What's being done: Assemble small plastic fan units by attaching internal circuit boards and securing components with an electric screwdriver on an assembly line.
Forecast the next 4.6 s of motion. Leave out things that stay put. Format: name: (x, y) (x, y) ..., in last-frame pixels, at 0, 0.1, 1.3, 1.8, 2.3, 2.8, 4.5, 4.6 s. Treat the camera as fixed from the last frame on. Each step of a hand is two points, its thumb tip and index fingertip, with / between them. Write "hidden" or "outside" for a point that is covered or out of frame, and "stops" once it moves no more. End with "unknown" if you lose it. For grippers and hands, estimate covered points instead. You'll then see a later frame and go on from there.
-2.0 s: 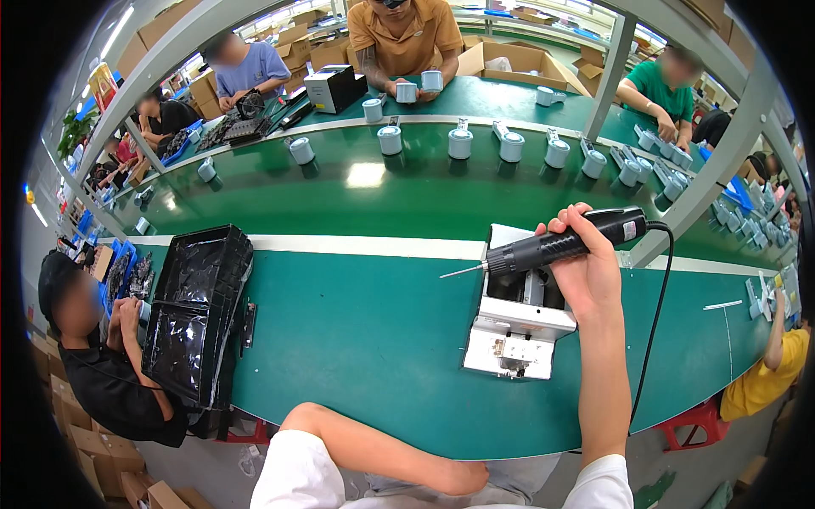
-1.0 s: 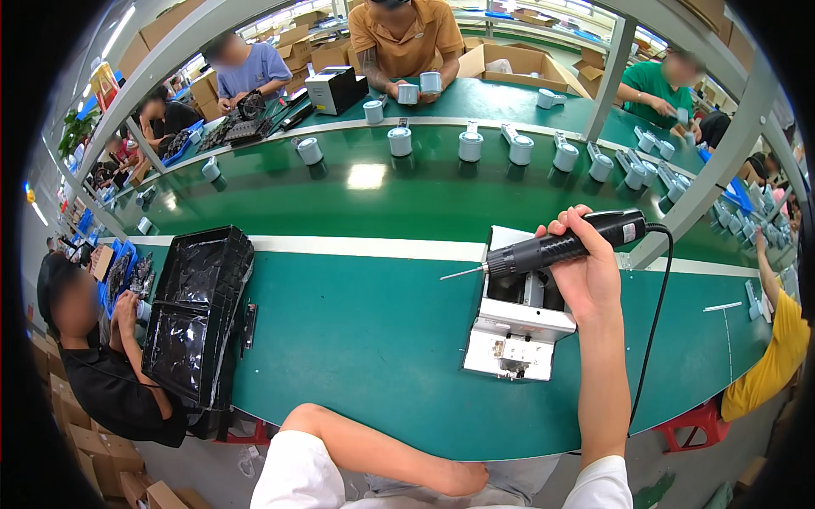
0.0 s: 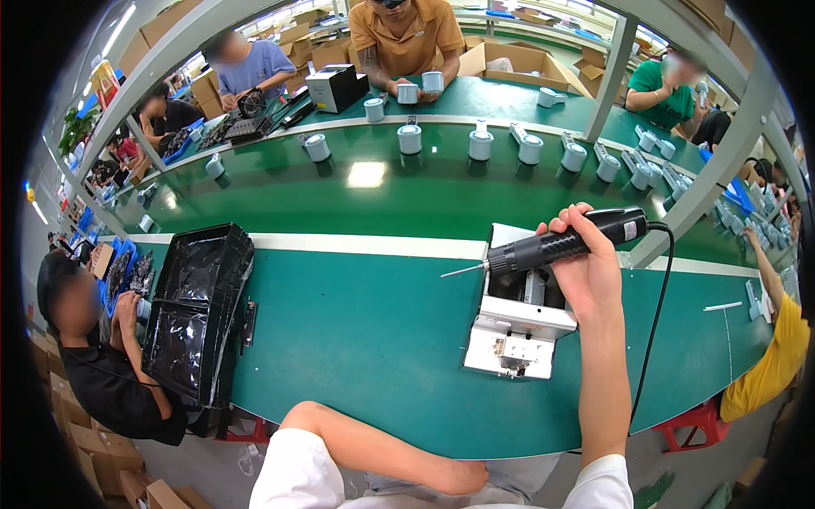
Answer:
light blue handheld fan: (316, 146) (316, 146) (316, 146) (316, 146) (316, 146) (316, 146) (349, 142) (353, 144)
left hand: (461, 480)/(468, 472) (460, 479)/(467, 471) (462, 478)/(467, 472) (462, 479)/(467, 473) (461, 481)/(466, 473) (470, 488)/(474, 484) (357, 143)/(347, 119) (356, 148)/(345, 121)

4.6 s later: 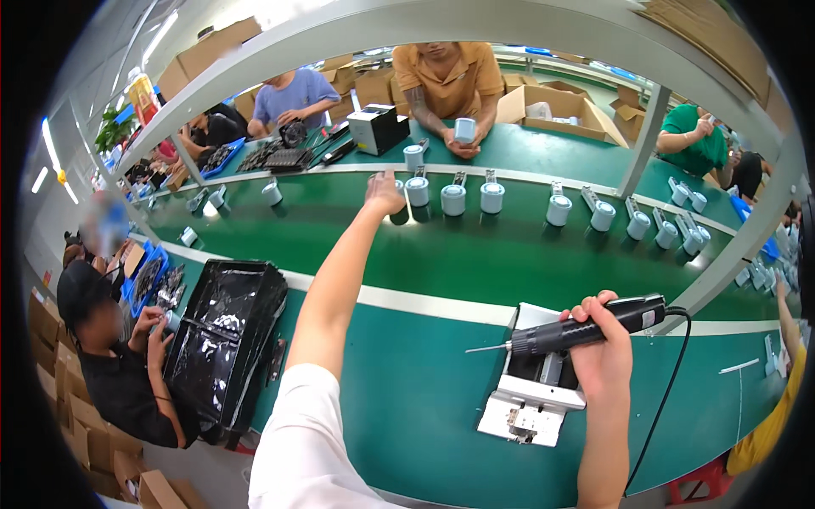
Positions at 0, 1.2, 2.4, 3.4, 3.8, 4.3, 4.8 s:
black electric screwdriver: (583, 331) (580, 320) (581, 320) (611, 422) (592, 423) (566, 438) (529, 473)
light blue handheld fan: (396, 192) (404, 409) (415, 427) (418, 427) (438, 439) stops
left hand: (398, 198)/(389, 169) (423, 368)/(391, 375) (436, 474)/(429, 448) (445, 464)/(432, 444) (468, 479)/(455, 456) (453, 481)/(451, 458) (451, 476)/(453, 458)
right hand: (595, 302)/(603, 300) (597, 287)/(601, 287) (601, 289)/(603, 286) (659, 379)/(631, 368) (570, 395)/(585, 390) (547, 414)/(558, 407) (538, 459)/(536, 445)

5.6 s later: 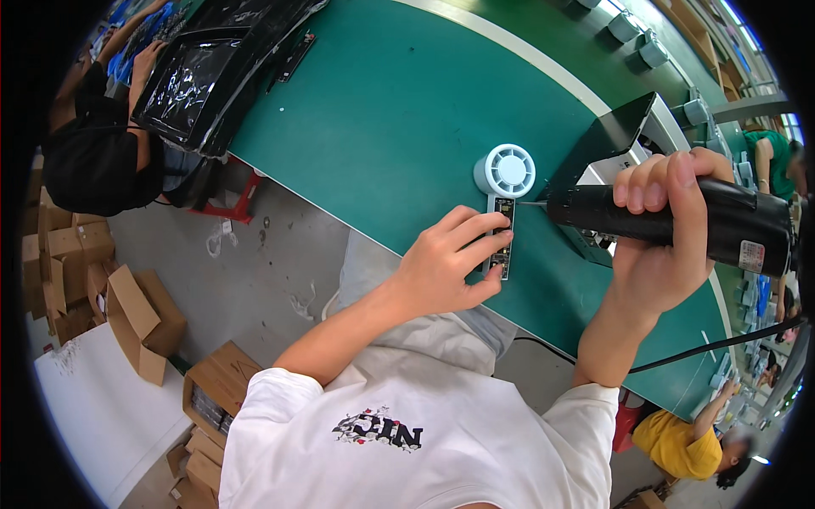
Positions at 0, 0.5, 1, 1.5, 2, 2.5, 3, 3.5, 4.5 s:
black electric screwdriver: (662, 216) (653, 209) (646, 211) (635, 192) (648, 211) (726, 249) (706, 257) (648, 329) (622, 320)
right hand: (675, 163)/(686, 156) (663, 155)/(666, 149) (649, 147)/(658, 141) (614, 124)/(645, 138) (632, 155)/(656, 144) (761, 211)/(754, 195) (725, 222)/(724, 199) (682, 364)/(703, 315) (633, 336)/(664, 297)

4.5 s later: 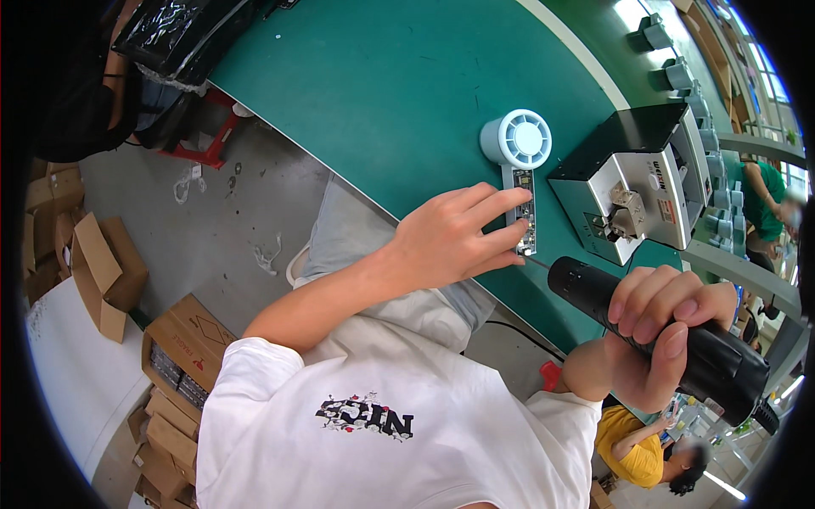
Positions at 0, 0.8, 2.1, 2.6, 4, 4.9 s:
black electric screwdriver: (656, 327) (666, 333) (703, 309) (682, 300) (734, 304) (713, 228)
right hand: (672, 347)/(694, 310) (661, 376)/(703, 323) (736, 301)/(740, 282) (695, 283)/(713, 264) (782, 303)/(780, 291) (756, 187)/(760, 174)

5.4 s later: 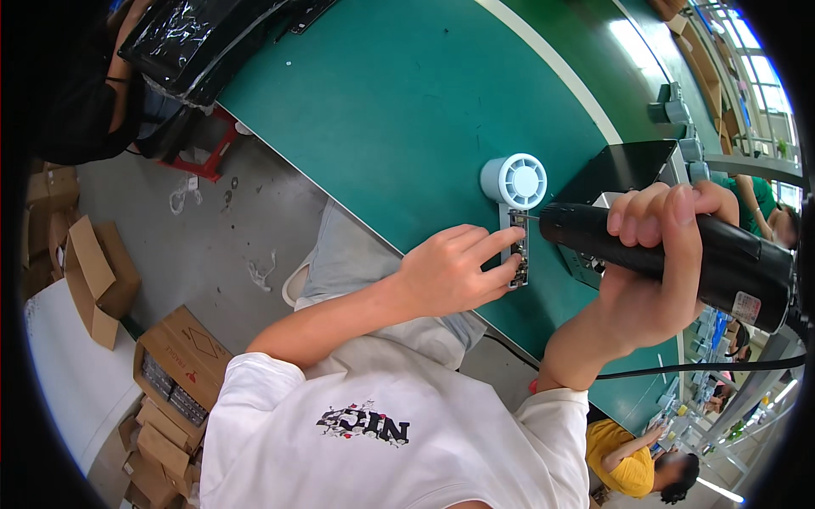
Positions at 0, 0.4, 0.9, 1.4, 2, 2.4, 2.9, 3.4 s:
black electric screwdriver: (662, 251) (660, 246) (658, 260) (656, 271) (696, 309) (714, 257) (707, 227) (690, 214)
light blue handheld fan: (516, 210) (516, 211) (517, 210) (516, 209) (518, 208) (517, 208) (510, 203) (619, 47)
left hand: (504, 278)/(507, 261) (504, 280)/(506, 262) (502, 281)/(511, 260) (501, 277)/(507, 260) (509, 286)/(515, 263) (526, 243)/(518, 233) (507, 232)/(490, 215) (594, 48)/(607, 36)
right hand: (675, 188)/(693, 191) (673, 186)/(690, 186) (635, 192)/(667, 207) (622, 221)/(654, 225) (712, 294)/(730, 270) (750, 233)/(744, 213) (717, 194)/(703, 189) (697, 194)/(684, 197)

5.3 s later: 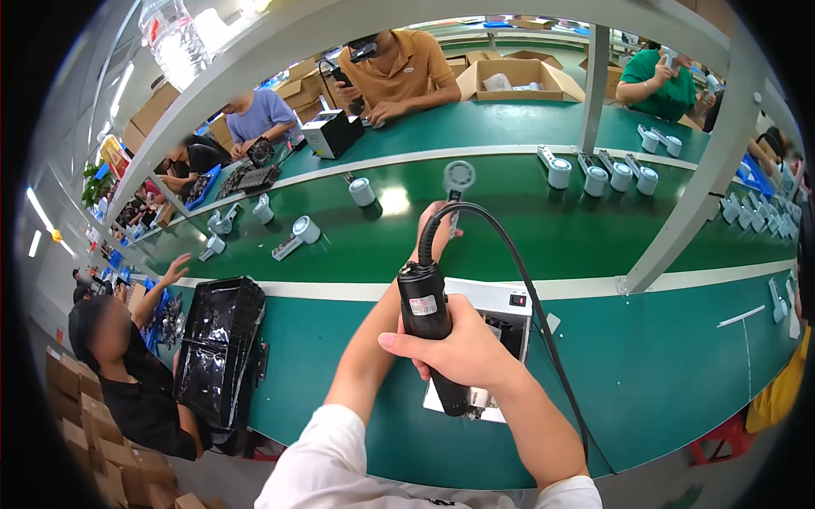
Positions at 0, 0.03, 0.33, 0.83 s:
light blue handheld fan: (456, 192) (448, 194) (417, 224) (423, 226)
left hand: (449, 204)/(451, 208) (444, 209)/(451, 213) (423, 240)/(425, 237) (422, 241)/(429, 237)
right hand: (380, 344)/(405, 348) (384, 342)/(407, 346) (381, 338)/(405, 337) (385, 332)/(407, 330)

